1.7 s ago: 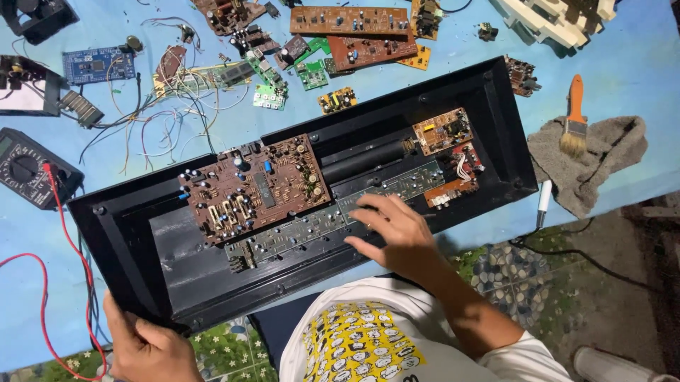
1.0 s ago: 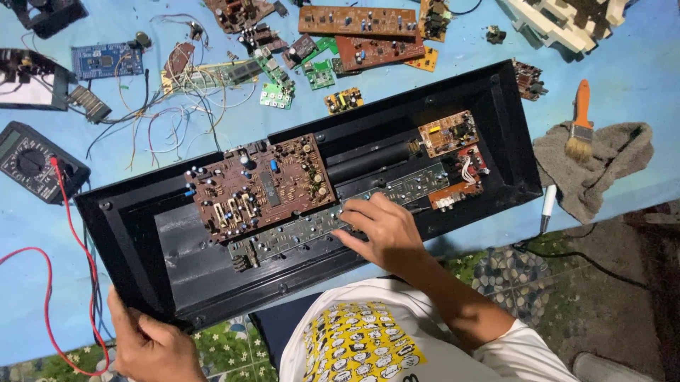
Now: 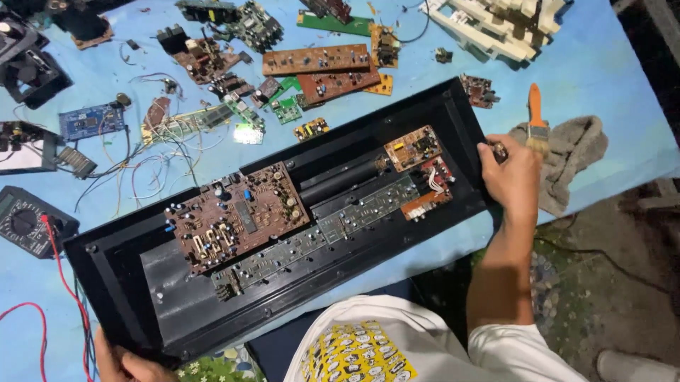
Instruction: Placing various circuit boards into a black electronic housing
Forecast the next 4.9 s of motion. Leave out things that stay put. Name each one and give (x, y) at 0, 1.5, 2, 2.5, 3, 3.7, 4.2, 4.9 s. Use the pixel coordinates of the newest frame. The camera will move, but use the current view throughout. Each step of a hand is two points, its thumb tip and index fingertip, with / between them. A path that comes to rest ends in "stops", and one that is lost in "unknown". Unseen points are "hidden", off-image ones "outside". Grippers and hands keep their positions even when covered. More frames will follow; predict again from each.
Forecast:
small screwdriver with brass-colored end: (499, 153) (448, 187) (419, 202) (418, 201) (429, 209) (426, 200) (430, 201) (414, 208)
left hand: (133, 356)/(109, 318) (129, 356)/(99, 313) (124, 353)/(98, 312) (126, 356)/(95, 312) (130, 355)/(97, 315) (129, 355)/(97, 315) (130, 357)/(95, 316) (125, 354)/(95, 321)
right hand: (484, 148)/(491, 140) (437, 189)/(433, 170) (406, 207)/(403, 188) (405, 206)/(399, 183) (407, 211)/(411, 196) (414, 196)/(409, 183) (414, 195)/(409, 183) (394, 202)/(395, 187)

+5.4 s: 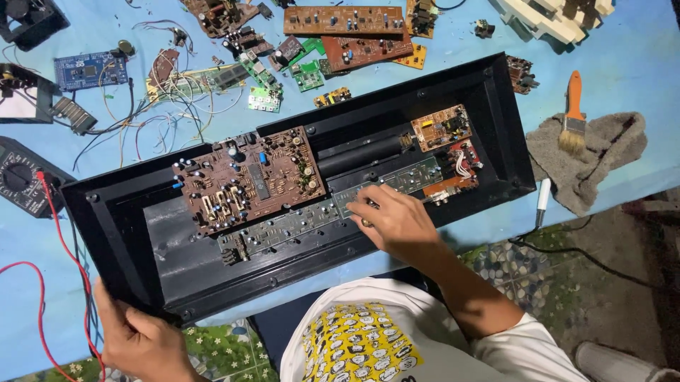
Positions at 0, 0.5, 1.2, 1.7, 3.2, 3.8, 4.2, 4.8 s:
small screwdriver with brass-colored end: (367, 221) (361, 225) (364, 209) (357, 211) (452, 200) stops
left hand: (128, 316)/(96, 279) (128, 315)/(95, 281) (125, 311)/(93, 275) (121, 310)/(93, 279) (184, 287)/(165, 268) (229, 265)/(218, 247) stops
right hand: (359, 215)/(353, 207) (358, 224)/(342, 213) (368, 209)/(351, 195) (356, 211)/(345, 198) (436, 192)/(443, 181) (439, 188)/(441, 176) (437, 189)/(440, 177) (433, 191)/(437, 185)

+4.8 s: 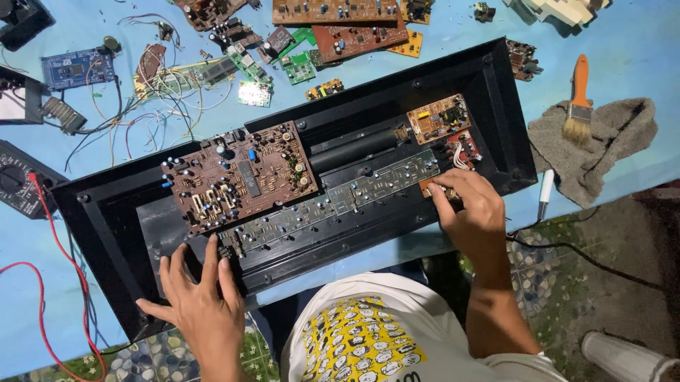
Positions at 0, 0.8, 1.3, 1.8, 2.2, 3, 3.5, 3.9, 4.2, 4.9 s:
small screwdriver with brass-colored end: (452, 194) (453, 196) (475, 200) (465, 200) (463, 199) (464, 196) stops
right hand: (434, 187)/(438, 180) (435, 188)/(438, 183) (447, 205)/(457, 179) (448, 202)/(447, 184) (447, 203)/(445, 185) (467, 201)/(443, 182) (466, 204)/(444, 180) (467, 203)/(449, 181) (473, 206)/(450, 184) (465, 204)/(449, 182)

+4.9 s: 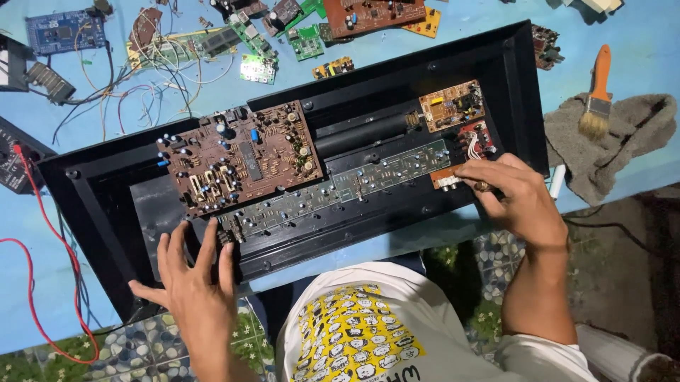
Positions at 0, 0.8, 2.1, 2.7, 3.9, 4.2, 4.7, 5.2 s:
reddish-brown rectangular circuit board: (375, 14) (375, 14) (375, 14) (375, 14) outside outside outside (213, 109)
long dark green circuit board: (335, 188) (334, 188) (329, 188) (331, 190) (323, 180) stops
small screwdriver with brass-colored end: (481, 186) (472, 179) (445, 184) (448, 182) outside outside outside (266, 101)
left hand: (234, 248)/(216, 226) (231, 244)/(216, 223) (226, 242)/(206, 224) (239, 249)/(205, 229) (108, 263)/(82, 254) (106, 268)/(86, 255) (105, 268)/(85, 256) (92, 283)/(71, 268)
right hand: (476, 193)/(461, 169) (460, 175)/(455, 157) (429, 173)/(426, 159) (429, 177)/(428, 161) outside outside outside (244, 88)/(225, 72)

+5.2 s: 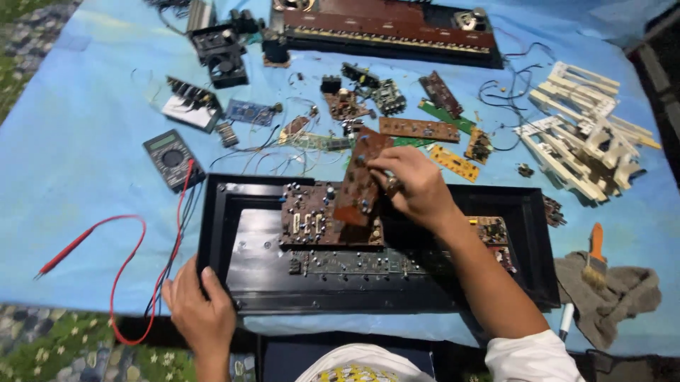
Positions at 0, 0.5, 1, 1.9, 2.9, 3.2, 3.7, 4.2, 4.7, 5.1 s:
reddish-brown rectangular circuit board: (361, 177) (252, 246) (248, 246) (252, 236) stops
small square dark brown circuit board: (552, 210) (552, 210) (552, 210) (552, 210) (569, 192) (563, 159) (389, 203) (542, 146) (530, 155) (519, 164)
yellow rectangular circuit board: (454, 162) (454, 162) (454, 162) (454, 162) (454, 162) (454, 162) (454, 162) (454, 162) (454, 162) (451, 149)
small screwdriver with brass-colored end: (389, 183) (318, 209) (317, 210) hidden hidden hidden hidden hidden hidden hidden
left hand: (207, 273)/(197, 258) (195, 272)/(196, 253) (196, 266)/(195, 247) (210, 274)/(204, 252) (215, 258)/(205, 239) (209, 264)/(203, 242) (202, 259)/(200, 241) stops
right hand: (378, 174)/(375, 162) (259, 232)/(256, 229) (260, 233)/(260, 234) (557, 199)/(568, 186) (561, 204)/(579, 197) (557, 180)/(583, 161) (396, 218)/(400, 187) (531, 155)/(558, 156) (464, 151)/(472, 127) (453, 161)/(464, 149)

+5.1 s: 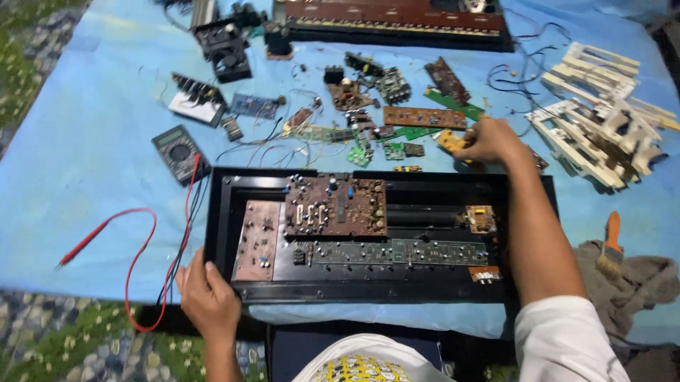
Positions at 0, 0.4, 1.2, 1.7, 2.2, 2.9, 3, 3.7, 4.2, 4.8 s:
small dark circuit board with capacitor: (382, 133) (382, 133) hidden hidden (386, 136) (382, 117) (382, 117) (332, 171) (300, 246) (387, 117)
small screwdriver with brass-colored end: hidden hidden hidden hidden hidden (404, 105) (403, 108) (360, 183) (324, 238) (394, 115)
right hand: (459, 158)/(470, 145) (460, 152)/(469, 128) (372, 152)/(366, 139) (380, 141)/(378, 106) (393, 142)/(385, 122) (387, 115)/(381, 110) (386, 119)/(381, 109) (353, 181)/(339, 170) (328, 228)/(297, 229) (393, 125)/(384, 114)

